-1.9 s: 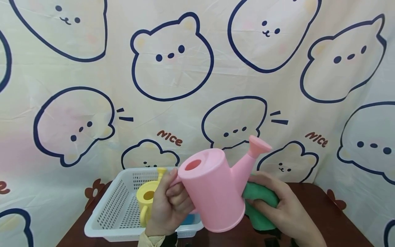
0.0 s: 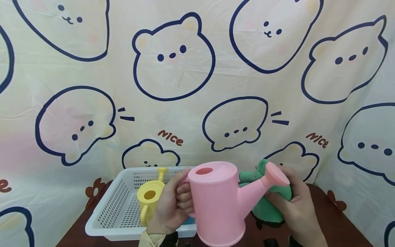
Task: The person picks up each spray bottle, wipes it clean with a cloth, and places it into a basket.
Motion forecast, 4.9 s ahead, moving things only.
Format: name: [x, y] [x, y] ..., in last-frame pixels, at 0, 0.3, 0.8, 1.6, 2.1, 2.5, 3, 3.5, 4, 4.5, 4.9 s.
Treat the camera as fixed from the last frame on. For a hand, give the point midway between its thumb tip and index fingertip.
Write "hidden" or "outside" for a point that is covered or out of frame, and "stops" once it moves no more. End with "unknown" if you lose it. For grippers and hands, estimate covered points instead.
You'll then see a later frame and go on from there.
pink watering can: [218, 203] [214, 185] [221, 178] [211, 170] [213, 179] [213, 185] [214, 190] [212, 189] [209, 177] [204, 174] [201, 175]
green cloth: [267, 199] [267, 193] [269, 189] [278, 179] [278, 178] [278, 179] [279, 179] [280, 181] [269, 184] [245, 193] [240, 192]
left hand: [179, 181] [176, 182] [187, 192] [184, 188] [181, 191] [182, 196] [180, 197] [178, 193] [179, 187] [185, 188] [189, 188]
right hand: [263, 177] [267, 173] [266, 168] [272, 166] [269, 169] [267, 172] [268, 171] [269, 172] [258, 176] [231, 190] [226, 192]

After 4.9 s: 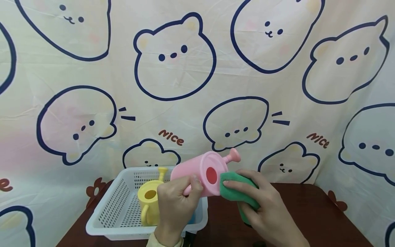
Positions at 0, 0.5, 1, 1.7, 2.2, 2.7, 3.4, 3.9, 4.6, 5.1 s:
pink watering can: [201, 174] [203, 174] [208, 178] [216, 188] [214, 185] [211, 183] [216, 188] [214, 181] [217, 176] [205, 167]
green cloth: [241, 192] [242, 190] [246, 187] [248, 188] [243, 194] [241, 200] [250, 192] [246, 195] [247, 193] [242, 193]
left hand: [190, 188] [196, 190] [202, 195] [211, 199] [206, 196] [202, 194] [207, 197] [204, 191] [193, 181] [170, 176]
right hand: [227, 191] [228, 189] [234, 183] [236, 186] [229, 195] [229, 201] [236, 191] [232, 195] [232, 192] [227, 193]

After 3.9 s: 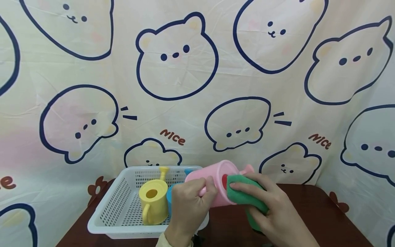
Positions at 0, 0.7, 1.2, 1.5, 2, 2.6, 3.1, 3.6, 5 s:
pink watering can: [215, 180] [219, 176] [207, 167] [204, 165] [215, 168] [218, 171] [220, 170] [212, 167] [194, 161]
green cloth: [248, 196] [249, 193] [243, 193] [246, 193] [252, 189] [258, 182] [263, 177] [258, 177] [228, 195]
left hand: [206, 190] [194, 180] [172, 175] [168, 173] [186, 178] [192, 180] [193, 180] [186, 182] [175, 181]
right hand: [234, 195] [234, 192] [229, 193] [229, 190] [237, 187] [244, 179] [250, 174] [247, 172] [216, 197]

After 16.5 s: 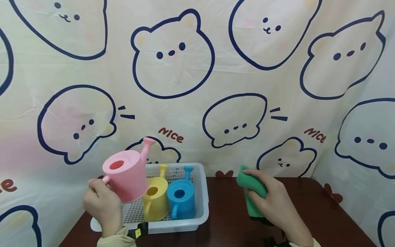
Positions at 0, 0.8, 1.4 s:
pink watering can: [127, 175] [130, 198] [131, 200]
green cloth: [253, 191] [258, 206] hidden
left hand: [98, 182] [109, 195] unknown
right hand: [240, 179] [249, 198] unknown

